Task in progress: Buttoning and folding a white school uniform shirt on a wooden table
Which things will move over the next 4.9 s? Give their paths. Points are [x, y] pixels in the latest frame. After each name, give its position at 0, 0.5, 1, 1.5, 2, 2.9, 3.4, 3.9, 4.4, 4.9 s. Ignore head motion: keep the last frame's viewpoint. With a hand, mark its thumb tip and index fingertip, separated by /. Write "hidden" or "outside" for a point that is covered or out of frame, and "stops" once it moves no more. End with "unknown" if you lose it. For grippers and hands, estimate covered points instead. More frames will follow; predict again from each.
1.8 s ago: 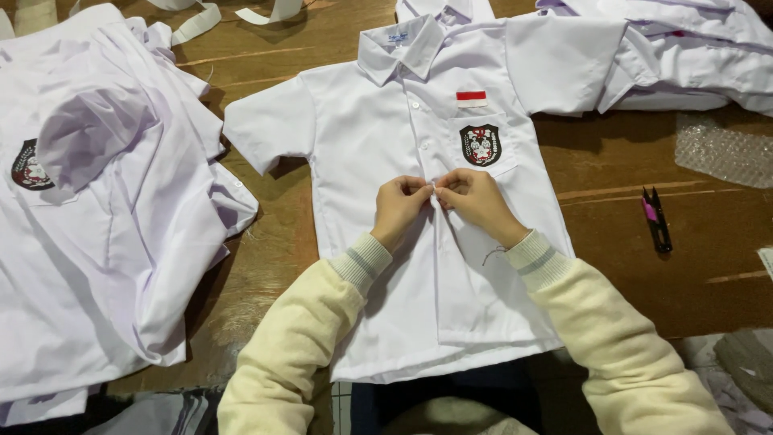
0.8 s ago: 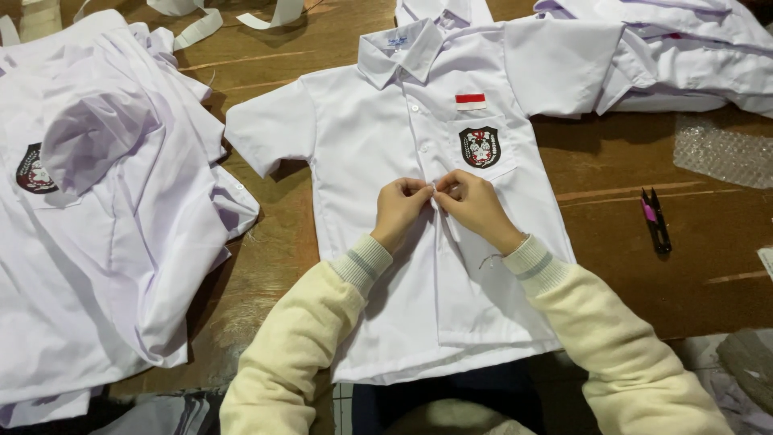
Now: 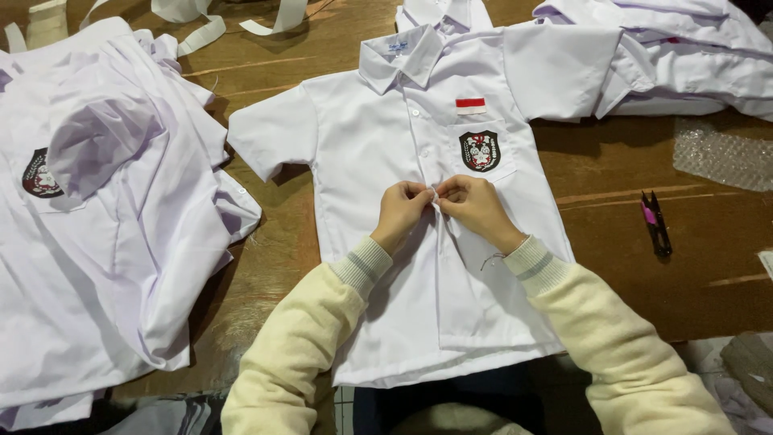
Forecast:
left hand: [432, 194]/[429, 192] [431, 193]/[426, 190] [429, 194]/[424, 192] [429, 193]/[425, 190] [437, 198]/[425, 189] [430, 199]/[415, 189] [411, 179]/[412, 169] [411, 178]/[409, 150] [416, 179]/[410, 145] [428, 227]/[415, 214]
right hand: [438, 204]/[437, 192] [436, 199]/[437, 190] [434, 194]/[437, 191] [436, 197]/[437, 191] [438, 197]/[438, 190] [438, 192]/[437, 190] [418, 281]/[448, 257] [448, 320]/[456, 321] [509, 305]/[527, 258] [480, 294]/[490, 282]

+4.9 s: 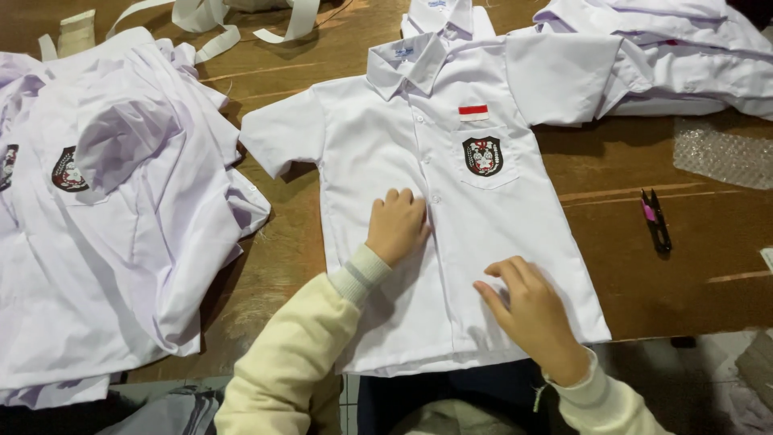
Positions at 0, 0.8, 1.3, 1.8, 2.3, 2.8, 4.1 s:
left hand: [430, 224]/[417, 212] [458, 271]/[449, 258] [458, 259]/[452, 251] stops
right hand: [479, 287]/[489, 276] [475, 252]/[473, 247] [488, 245]/[487, 241] [467, 257]/[473, 250] [462, 253]/[463, 246] [466, 248]/[459, 246] [460, 254]/[459, 248]

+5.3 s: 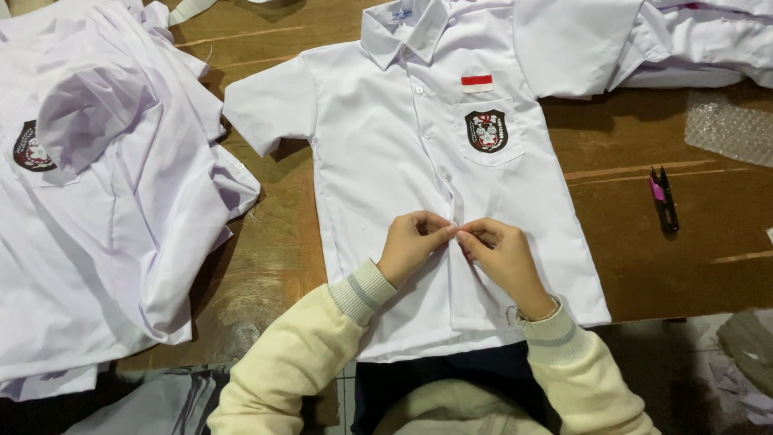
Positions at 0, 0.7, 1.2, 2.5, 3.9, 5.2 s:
left hand: [454, 230]/[449, 225] [452, 230]/[448, 226] [451, 233]/[446, 228] [451, 234]/[446, 229] [448, 364]/[439, 306] [399, 98]/[405, 88]
right hand: [461, 235]/[460, 231] [460, 235]/[461, 230] [461, 236]/[461, 232] [458, 244]/[460, 232] [467, 343]/[467, 313] [469, 339]/[479, 341]

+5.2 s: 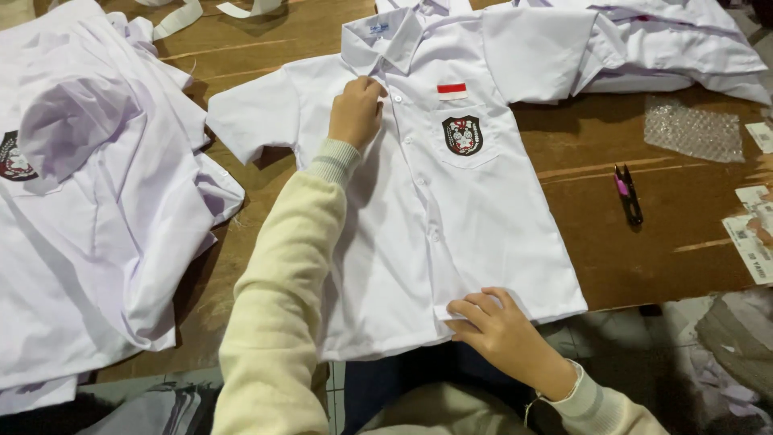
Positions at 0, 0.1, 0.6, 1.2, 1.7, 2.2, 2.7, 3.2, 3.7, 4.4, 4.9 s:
left hand: [379, 105]/[384, 95] [379, 84]/[378, 75] [402, 58]/[385, 46] [401, 51]/[391, 51] [399, 48]/[389, 52] [399, 48]/[387, 53] [398, 50]/[388, 53] [401, 53]/[385, 52] [410, 85]/[405, 87] [419, 128]/[415, 96] [416, 190]/[415, 188]
right hand: [451, 330]/[461, 332] [449, 329]/[457, 328] [453, 321]/[463, 321] [447, 331]/[454, 328] [456, 324]/[451, 320] [451, 314]/[449, 310] [446, 329]/[449, 314] [447, 316]/[446, 314] [447, 326]/[438, 320] [439, 297]/[435, 271] [424, 283]/[427, 249]

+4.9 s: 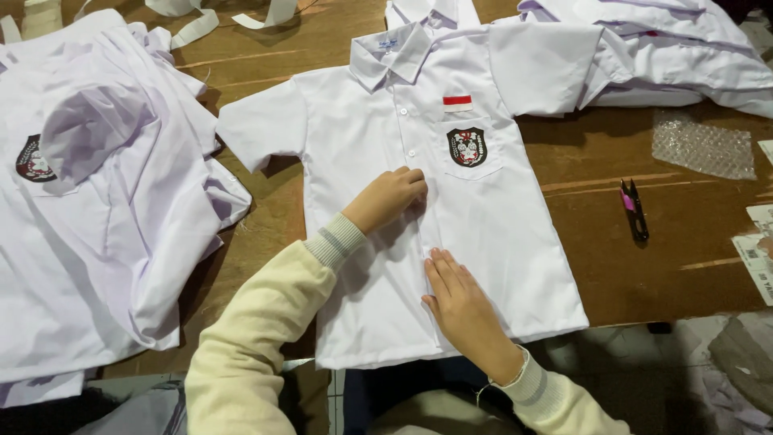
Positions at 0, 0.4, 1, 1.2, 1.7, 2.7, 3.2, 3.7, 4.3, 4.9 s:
left hand: [418, 201]/[417, 199] [423, 200]/[419, 198] [423, 213]/[428, 175] [368, 227]/[354, 234] [312, 347]/[303, 360] [241, 136]/[246, 144] [252, 165]/[221, 147] [224, 135]/[234, 133] [336, 213]/[328, 192] [339, 221]/[332, 199]
right hand: [423, 295]/[427, 261] [425, 297]/[424, 263] [417, 377]/[411, 307] [532, 304]/[538, 270] [572, 289]/[583, 299] [566, 289]/[579, 273] [564, 284]/[572, 276] [565, 291]/[574, 274] [562, 291]/[566, 268] [560, 293]/[578, 260]

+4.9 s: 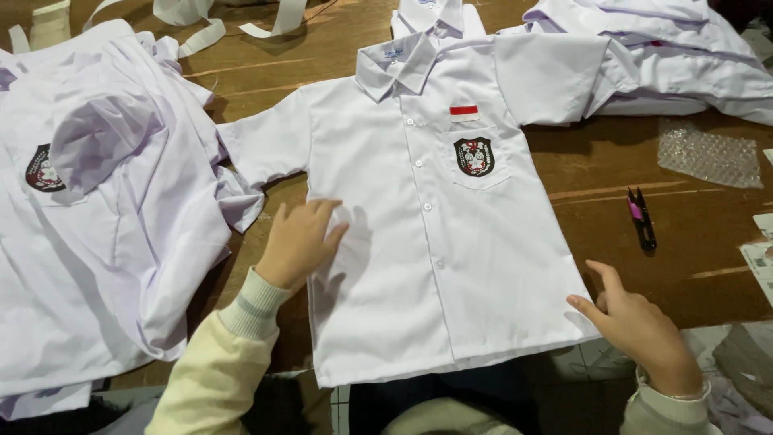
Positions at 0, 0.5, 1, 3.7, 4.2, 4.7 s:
white school uniform shirt: [428, 207] [428, 206] [427, 205] [353, 168] [399, 104] [502, 22]
left hand: [350, 225]/[342, 203] [356, 168]/[342, 151] [439, 46]/[433, 43] unknown
right hand: [573, 296]/[589, 264] [556, 290]/[566, 254] [571, 290]/[583, 289] [479, 253]/[476, 251] [688, 115]/[710, 83] [710, 63]/outside

